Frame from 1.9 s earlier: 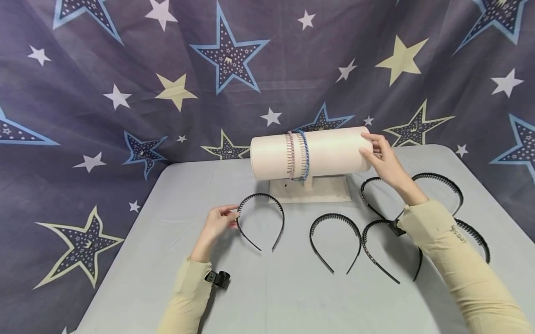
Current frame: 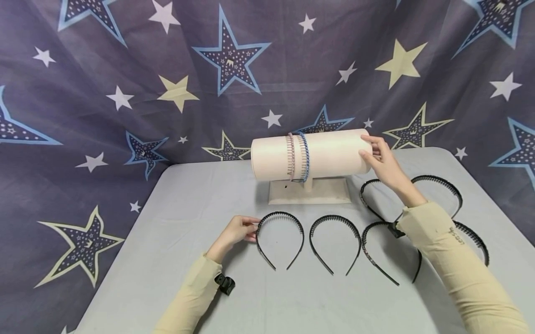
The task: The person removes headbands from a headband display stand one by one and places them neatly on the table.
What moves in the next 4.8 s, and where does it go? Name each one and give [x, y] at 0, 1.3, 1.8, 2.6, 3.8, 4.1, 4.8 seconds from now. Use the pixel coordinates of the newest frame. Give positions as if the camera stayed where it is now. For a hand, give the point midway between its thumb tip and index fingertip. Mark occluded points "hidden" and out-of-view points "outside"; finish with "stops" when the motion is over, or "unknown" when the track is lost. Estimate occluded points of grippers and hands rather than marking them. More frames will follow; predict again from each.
left hand: [254, 225] [260, 201] [275, 182] [285, 169] [286, 166] [285, 166] [280, 168]

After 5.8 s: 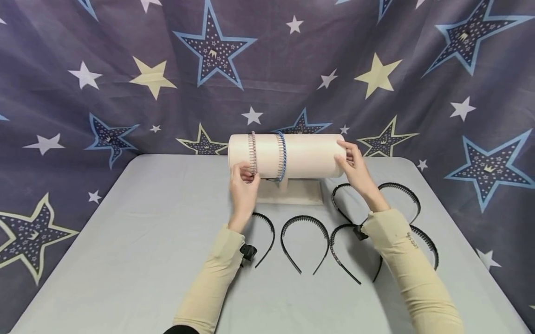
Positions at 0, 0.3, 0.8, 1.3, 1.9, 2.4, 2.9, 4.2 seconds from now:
pink toothed headband: [252, 154] [243, 154] [231, 155] [224, 157] [209, 162] [203, 174] [197, 181] [195, 209]
left hand: [249, 170] [241, 170] [229, 170] [218, 172] [197, 176] [185, 183] [172, 190] [166, 205]

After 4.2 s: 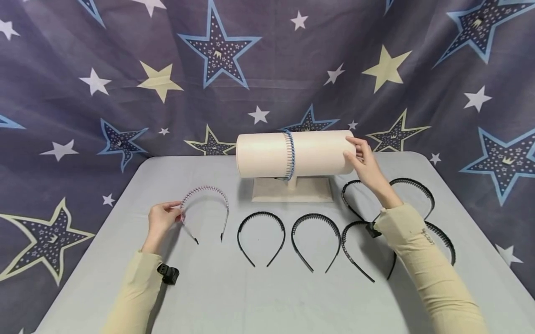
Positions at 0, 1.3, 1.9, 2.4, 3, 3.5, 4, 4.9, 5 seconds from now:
pink toothed headband: [205, 210] [199, 231] [195, 234] stops
left hand: [176, 206] [171, 224] [169, 226] [169, 229] [170, 212] [194, 198] [230, 184] [277, 170] [280, 169]

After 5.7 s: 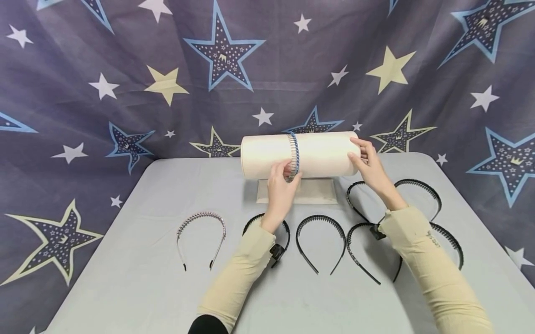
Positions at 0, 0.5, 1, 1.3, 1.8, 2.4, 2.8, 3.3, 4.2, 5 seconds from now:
blue toothed headband: [295, 155] [295, 154] [293, 154] [286, 154] [277, 154] [265, 154] [254, 155] [242, 157] [220, 162] [213, 172]
left hand: [291, 166] [292, 165] [289, 165] [282, 165] [271, 167] [258, 168] [248, 168] [235, 169] [208, 172] [190, 173]

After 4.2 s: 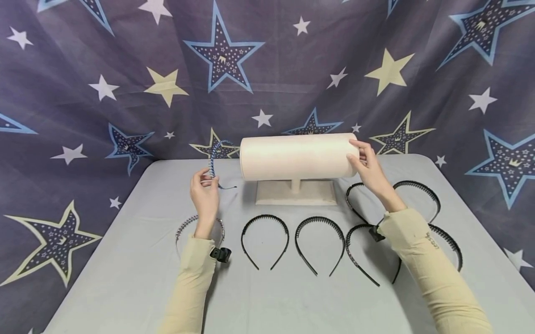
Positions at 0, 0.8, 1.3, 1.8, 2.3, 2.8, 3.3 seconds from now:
blue toothed headband: [219, 163] [213, 173] [214, 178] [216, 179] [217, 181] [219, 187] [219, 189]
left hand: [208, 173] [190, 174] [185, 173] [187, 173] [189, 179] [192, 184] [192, 188]

